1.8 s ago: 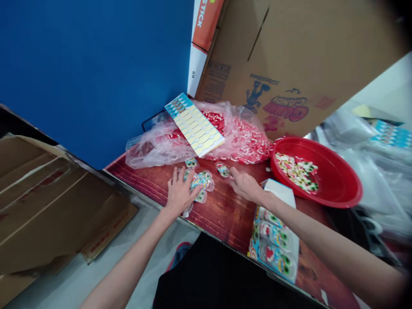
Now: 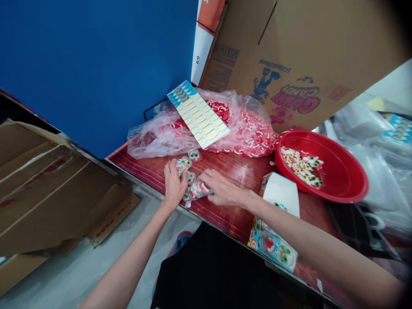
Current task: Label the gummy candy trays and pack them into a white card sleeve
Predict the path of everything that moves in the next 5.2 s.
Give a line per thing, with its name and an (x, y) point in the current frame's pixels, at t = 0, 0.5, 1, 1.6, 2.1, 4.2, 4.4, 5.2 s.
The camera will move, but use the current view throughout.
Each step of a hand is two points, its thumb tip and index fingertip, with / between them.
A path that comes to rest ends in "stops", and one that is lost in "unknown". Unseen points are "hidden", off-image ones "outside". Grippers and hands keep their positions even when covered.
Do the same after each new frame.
white card sleeve box: (276, 223) (276, 223) (276, 223) (276, 223) (276, 223) (250, 204) (244, 202) (247, 205)
labelled gummy candy tray: (202, 186) (200, 168) (201, 173) (292, 182) (273, 190) (256, 181) stops
labelled gummy candy tray: (193, 193) (202, 174) (202, 179) (285, 186) (266, 193) hidden hidden hidden
left hand: (185, 170)/(178, 159) (178, 167)/(179, 160) (191, 168)/(190, 164) (292, 216)/(291, 208) (290, 236)/(288, 216) (252, 189)/(247, 175) (246, 189)/(243, 175) (183, 155)/(185, 151)
right hand: (210, 193)/(200, 186) (198, 182)/(200, 171) (201, 187)/(202, 175) (287, 197)/(287, 183) (278, 198)/(269, 182) unknown

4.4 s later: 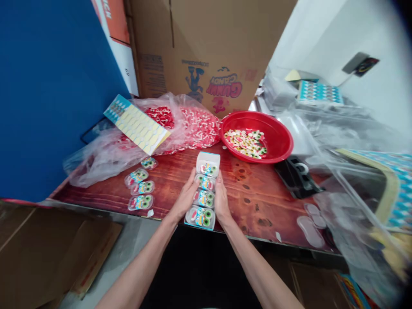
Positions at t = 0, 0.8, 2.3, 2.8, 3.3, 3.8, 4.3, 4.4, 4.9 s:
labelled gummy candy tray: (149, 162) (149, 164) (209, 152) (211, 152) (213, 157) (210, 162) stops
left hand: (200, 180)/(198, 168) (136, 168)/(139, 163) (205, 147)/(207, 151) (208, 145)/(210, 151) (218, 175)/(219, 172) stops

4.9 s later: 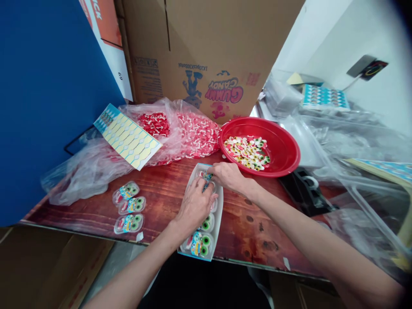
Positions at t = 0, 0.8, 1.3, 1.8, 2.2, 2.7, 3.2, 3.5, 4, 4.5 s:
labelled gummy candy tray: (126, 192) (126, 192) (125, 192) (146, 182) (205, 170) (206, 171) (204, 173) stops
left hand: (216, 195)/(215, 188) (161, 191)/(163, 184) (125, 199)/(121, 188) (142, 186)/(144, 177) (200, 166)/(205, 163) (201, 168)/(202, 164) (195, 178)/(199, 172) (196, 181)/(199, 173) (198, 184)/(204, 172) (199, 184)/(205, 172)
right hand: (212, 175)/(211, 176) (176, 179)/(173, 179) (130, 194)/(129, 189) (153, 183)/(147, 176) (213, 169)/(203, 161) (217, 170)/(208, 163) (213, 171)/(210, 169) (215, 176)/(214, 176) (220, 179)/(215, 178) (212, 176)/(208, 174)

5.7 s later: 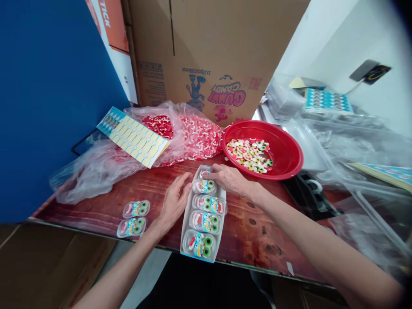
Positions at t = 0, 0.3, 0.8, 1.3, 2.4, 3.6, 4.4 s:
labelled gummy candy tray: (136, 209) (136, 209) (136, 209) (136, 207) (210, 172) stops
labelled gummy candy tray: (131, 227) (131, 227) (127, 234) (127, 237) (203, 190) (210, 189) (210, 189)
left hand: (189, 185)/(191, 175) (146, 210)/(146, 194) (133, 237)/(132, 207) (124, 238)/(127, 222) (209, 199)/(211, 189) (204, 170)/(202, 161) (200, 171)/(199, 158)
right hand: (213, 178)/(203, 179) (213, 178)/(203, 178) (189, 187)/(182, 183) (145, 212)/(143, 209) (220, 178)/(215, 169) (215, 175)/(210, 167) (215, 176)/(214, 166)

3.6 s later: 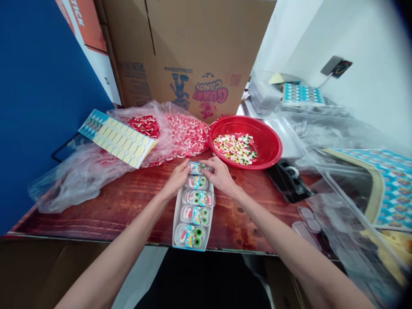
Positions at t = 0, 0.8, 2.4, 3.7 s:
left hand: (193, 166)/(191, 157) (189, 167)/(187, 155) (191, 168)/(193, 163) (184, 195)/(183, 180)
right hand: (203, 170)/(198, 163) (203, 171)/(202, 162) (203, 170)/(200, 161) (208, 190)/(208, 175)

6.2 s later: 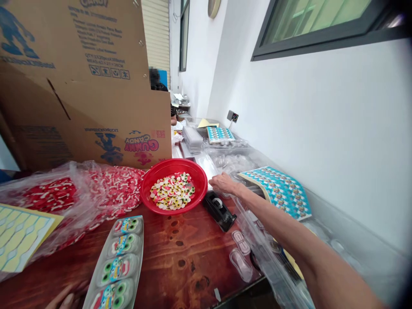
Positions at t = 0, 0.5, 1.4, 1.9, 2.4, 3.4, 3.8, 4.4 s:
white card sleeve box: (117, 264) (117, 264) (117, 264) (117, 264) (117, 264) (94, 291) (91, 298) (86, 302)
clear plastic cover: (209, 170) (212, 173) outside (109, 293) (111, 289) (95, 291) (93, 298) (88, 302)
right hand: (214, 185)/(213, 188) (224, 178)/(222, 182) (123, 292)/(129, 272) (136, 221)/(137, 219) (140, 218)/(139, 218) (143, 233)/(145, 227) (145, 230)/(147, 228) (141, 235)/(144, 232)

